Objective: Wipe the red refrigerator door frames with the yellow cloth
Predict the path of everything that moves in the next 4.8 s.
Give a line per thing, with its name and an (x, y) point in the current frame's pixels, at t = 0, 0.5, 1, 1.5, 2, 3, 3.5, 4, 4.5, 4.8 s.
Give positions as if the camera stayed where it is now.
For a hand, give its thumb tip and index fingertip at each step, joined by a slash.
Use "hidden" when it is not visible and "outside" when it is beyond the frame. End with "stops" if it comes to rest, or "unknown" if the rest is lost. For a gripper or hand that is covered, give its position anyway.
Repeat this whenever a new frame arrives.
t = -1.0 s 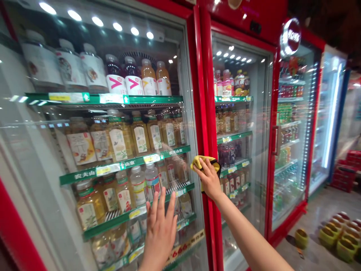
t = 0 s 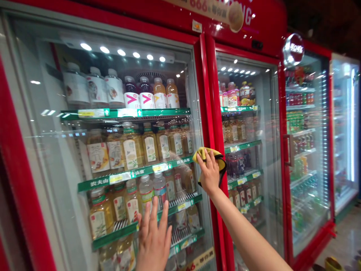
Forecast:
yellow cloth with black trim: (210, 160) (195, 138) (187, 152) (184, 155) (171, 152) (150, 155) (117, 160) (107, 171) (83, 154) (61, 177)
left hand: (166, 224)/(168, 204) (159, 219)/(161, 202) (155, 213)/(150, 193) (137, 204)/(133, 184) (138, 194)/(131, 173) (116, 212)/(106, 190) (77, 226)/(67, 201) (65, 239)/(54, 214) (62, 244)/(53, 217) (64, 246)/(58, 221)
right hand: (204, 165)/(196, 154) (188, 142)/(184, 130) (178, 160)/(174, 148) (173, 161)/(169, 149) (159, 160)/(155, 149) (140, 164)/(127, 152) (102, 170)/(83, 163) (90, 181)/(77, 179) (68, 157)/(56, 148) (41, 196)/(18, 198)

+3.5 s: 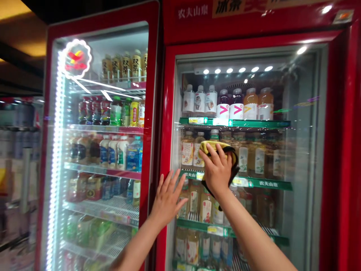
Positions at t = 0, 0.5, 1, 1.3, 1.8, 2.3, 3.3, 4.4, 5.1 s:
yellow cloth with black trim: (219, 157) (210, 163) (200, 145) (184, 158) (175, 148) (178, 154) (188, 144) (209, 150) (230, 164)
left hand: (185, 195)/(185, 176) (178, 201)/(178, 181) (176, 203)/(177, 183) (177, 205)/(177, 186) (174, 210)/(176, 191) (164, 205)/(166, 188) (158, 195)/(160, 178) (175, 177)/(173, 161) (201, 179)/(199, 161)
right hand: (207, 161)/(198, 152) (199, 167)/(192, 162) (191, 145)/(186, 138) (174, 166)/(166, 163) (162, 155)/(158, 154) (168, 165)/(160, 163) (177, 151)/(173, 150) (201, 153)/(194, 142) (220, 169)/(211, 160)

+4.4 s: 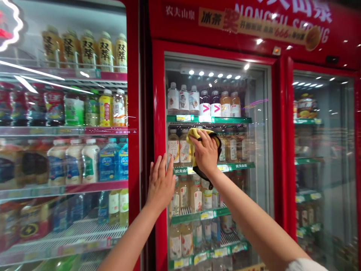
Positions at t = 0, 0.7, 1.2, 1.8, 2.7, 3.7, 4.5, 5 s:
yellow cloth with black trim: (204, 144) (220, 154) (236, 149) (267, 137) (277, 128) (266, 140) (258, 112) (257, 118)
left hand: (173, 175)/(173, 158) (197, 171)/(197, 154) (214, 170)/(218, 154) (232, 168)/(244, 153) (250, 147)/(260, 132) (247, 144)/(254, 130) (226, 140)/(231, 124) (214, 144)/(220, 129)
right hand: (196, 147)/(189, 138) (212, 160)/(203, 154) (229, 154)/(220, 148) (261, 139)/(252, 129) (272, 132)/(261, 125) (260, 141)/(257, 130) (251, 110)/(246, 101) (249, 115)/(242, 108)

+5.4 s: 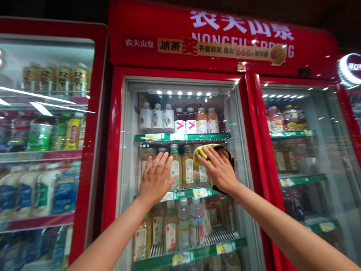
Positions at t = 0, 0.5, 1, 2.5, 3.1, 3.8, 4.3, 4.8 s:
yellow cloth with black trim: (213, 157) (183, 160) (155, 163) (125, 175) (129, 140) (140, 127) (155, 127) (166, 125)
left hand: (172, 174)/(173, 157) (153, 182)/(153, 165) (127, 187)/(118, 169) (98, 201)/(84, 183) (119, 186)/(113, 167) (119, 159)/(115, 142) (121, 160)/(115, 143) (123, 160)/(120, 143)
right hand: (208, 165)/(197, 156) (175, 170)/(165, 166) (148, 174)/(133, 166) (106, 189)/(99, 185) (117, 146)/(109, 141) (128, 127)/(121, 118) (145, 128)/(139, 119) (154, 123)/(150, 115)

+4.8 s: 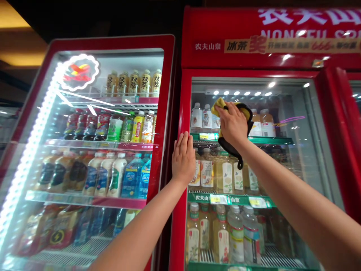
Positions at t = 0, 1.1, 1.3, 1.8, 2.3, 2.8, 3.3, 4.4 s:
yellow cloth with black trim: (233, 119) (274, 123) (266, 126) (288, 129) (319, 132) (335, 122) (325, 101) (297, 112)
left hand: (192, 151)/(192, 133) (229, 151)/(233, 135) (236, 151)/(241, 133) (259, 150)/(266, 132) (269, 151)/(275, 133) (282, 137)/(282, 121) (281, 135)/(285, 116) (281, 136)/(281, 119)
right hand: (221, 117)/(215, 109) (262, 123)/(254, 110) (257, 129)/(245, 118) (281, 131)/(267, 121) (316, 136)/(297, 124) (321, 128)/(309, 118) (315, 107)/(302, 95) (291, 114)/(278, 107)

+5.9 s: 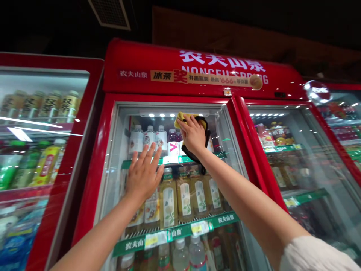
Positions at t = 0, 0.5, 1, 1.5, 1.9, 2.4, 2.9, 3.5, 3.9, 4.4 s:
yellow cloth with black trim: (192, 127) (182, 128) (159, 133) (140, 138) (119, 144) (116, 150) (114, 193) (112, 258) outside outside
left hand: (161, 165)/(161, 146) (161, 168)/(159, 148) (113, 180)/(117, 160) (107, 192)/(95, 172) (106, 193)/(95, 171) (94, 208)/(92, 182) (71, 239)/(65, 208) outside/(67, 268) outside outside
right hand: (182, 129)/(177, 122) (172, 130)/(167, 122) (148, 136)/(142, 128) (128, 139)/(123, 129) (106, 149)/(95, 145) (100, 157)/(96, 151) (101, 207)/(84, 200) outside outside outside

